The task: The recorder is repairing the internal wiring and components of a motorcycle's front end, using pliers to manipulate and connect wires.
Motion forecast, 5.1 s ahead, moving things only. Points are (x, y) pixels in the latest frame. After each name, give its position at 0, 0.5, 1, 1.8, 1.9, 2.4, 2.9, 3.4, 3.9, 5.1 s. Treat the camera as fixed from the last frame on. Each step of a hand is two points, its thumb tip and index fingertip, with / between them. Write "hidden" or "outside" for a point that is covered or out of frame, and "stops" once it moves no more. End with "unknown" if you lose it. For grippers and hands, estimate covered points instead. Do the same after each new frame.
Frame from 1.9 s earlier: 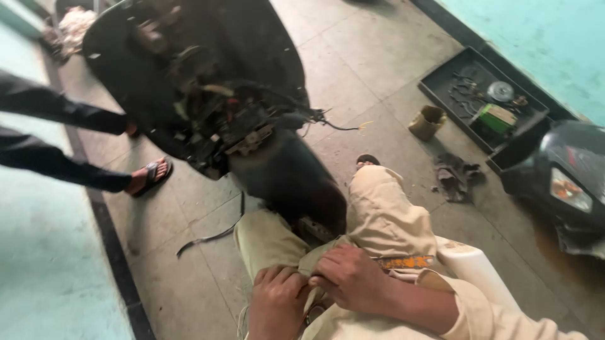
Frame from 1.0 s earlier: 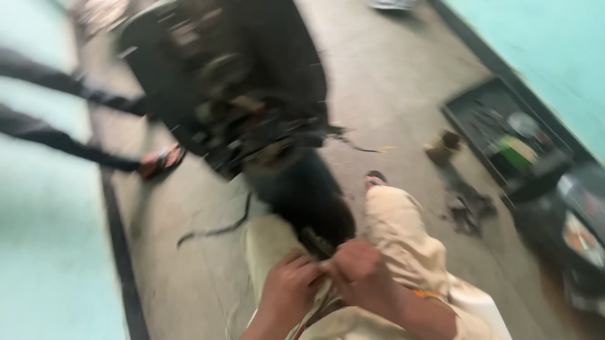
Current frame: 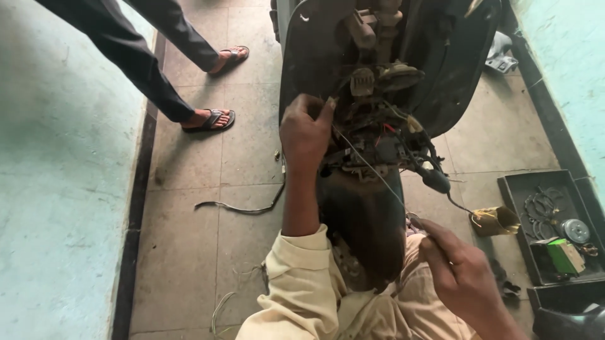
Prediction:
thin grey wire: (372, 170) (357, 171) (349, 174) (346, 183) (343, 180) (320, 183) (325, 184) (327, 190) (341, 162) hidden
small off-white plastic wiring connector: (331, 104) (335, 99) (334, 96) (334, 89) stops
left hand: (333, 103)/(323, 109) (334, 103)/(323, 99) (332, 103)/(328, 93) (340, 100)/(327, 96) (340, 100)/(330, 94) (337, 94)/(327, 90) (307, 95)/(304, 115) (336, 122)/(321, 132) (352, 117)/(350, 115) (333, 97)/(326, 89)
right hand: (424, 244)/(421, 221) (392, 209)/(373, 191) (379, 192)/(377, 162) (389, 199)/(383, 182) (386, 195)/(379, 179) (371, 207)/(362, 195) (374, 217)/(364, 202) (377, 217)/(363, 200) (357, 147)/(361, 130) (341, 76)/(341, 72)

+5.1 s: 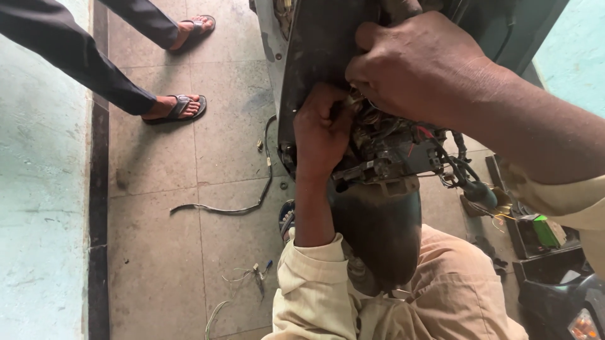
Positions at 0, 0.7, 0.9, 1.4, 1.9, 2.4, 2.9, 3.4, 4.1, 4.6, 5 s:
thin grey wire: hidden hidden hidden hidden hidden hidden hidden hidden hidden (394, 138) (429, 135)
left hand: (349, 106)/(342, 97) (354, 105)/(346, 96) (356, 104)/(348, 95) (354, 104)/(348, 95) (352, 104)/(347, 95) (353, 102)/(347, 90) (351, 103)/(348, 91) (351, 102)/(349, 91) (353, 99)/(349, 85) (355, 100)/(352, 85) (361, 104)/(360, 91)
right hand: (366, 84)/(365, 78) (367, 85)/(365, 81) (371, 79)/(364, 74) (365, 80)/(369, 76) (362, 83)/(369, 80) (364, 95)/(366, 84) (359, 94)/(363, 87) (364, 98)/(361, 89) (373, 97)/(364, 91) (422, 95)/(414, 79) (504, 170)/(509, 148)

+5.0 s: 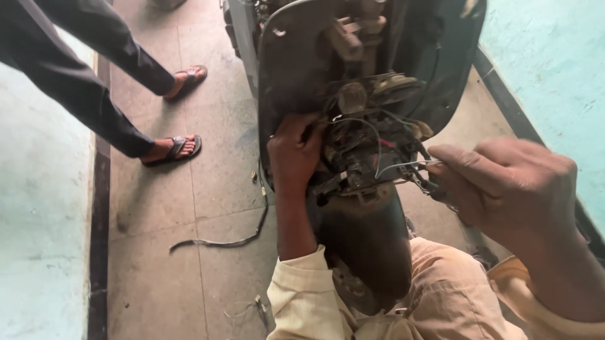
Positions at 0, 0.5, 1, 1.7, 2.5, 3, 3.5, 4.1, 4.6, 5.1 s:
thin grey wire: (377, 146) (423, 138) (436, 116) (428, 103) (425, 105) (426, 103) (428, 91) (429, 92) (437, 85) (437, 93)
left hand: (319, 126)/(316, 114) (321, 121)/(317, 113) (319, 122)/(317, 111) (324, 122)/(320, 111) (321, 120)/(318, 113) (323, 120)/(320, 110) (323, 118)/(320, 108) (326, 119)/(322, 107) outside (322, 6)/(317, 19)
right hand: (441, 170)/(442, 150) (515, 101)/(527, 71) (484, 25)/(493, 1) outside outside outside outside outside outside outside

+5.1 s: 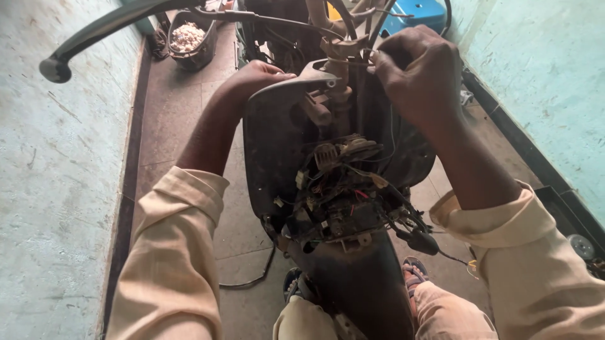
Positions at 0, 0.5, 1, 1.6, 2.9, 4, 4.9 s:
thin grey wire: (393, 146) (391, 161) (398, 149) (398, 148) (388, 186) (382, 163) (375, 173)
left hand: (294, 75)/(294, 84) (300, 76)/(277, 78) (283, 85)/(297, 76) (296, 88)/(280, 82) (281, 175)/(278, 169) (302, 165)/(297, 162) (297, 164)/(294, 161)
right hand: (381, 56)/(383, 51) (362, 60)/(370, 63) (387, 57)/(389, 51) (378, 55)/(381, 48) (384, 106)/(378, 105) (385, 52)/(381, 48) (403, 66)/(407, 77)

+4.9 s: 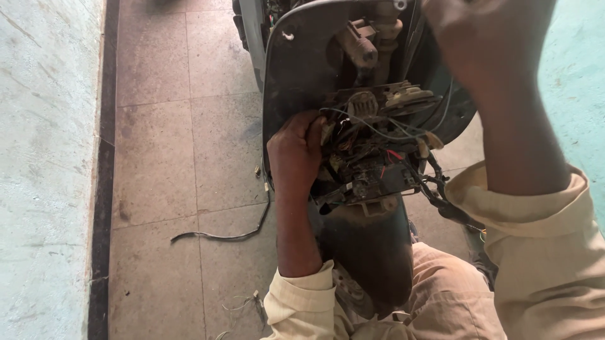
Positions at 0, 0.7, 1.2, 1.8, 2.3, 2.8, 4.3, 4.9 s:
thin grey wire: (411, 136) (413, 126) (415, 122) (416, 104) (401, 104) (394, 106) (424, 106) (426, 109)
right hand: (469, 6)/(473, 21) outside outside outside outside outside outside outside

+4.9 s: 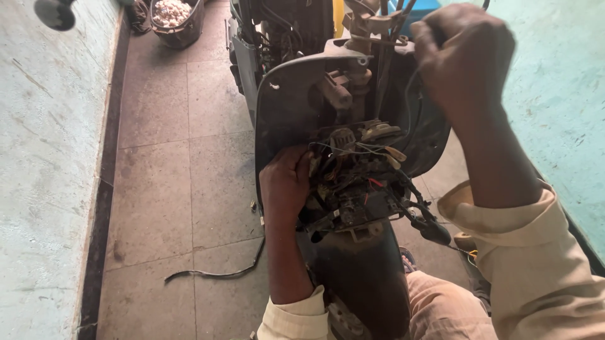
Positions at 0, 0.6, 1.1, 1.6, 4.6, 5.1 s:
thin grey wire: (399, 144) (400, 140) (371, 166) hidden hidden hidden
small off-white plastic wiring connector: (313, 163) (312, 162) (312, 165) (303, 172) (316, 164) (311, 163)
left hand: (306, 152)/(304, 148) (307, 152)/(304, 148) (304, 151)/(303, 148) (317, 192)/(322, 187) (316, 169)/(305, 165) (304, 166)/(300, 159)
right hand: (418, 26)/(423, 26) (398, 38)/(403, 35) (476, 109)/(461, 114) unknown

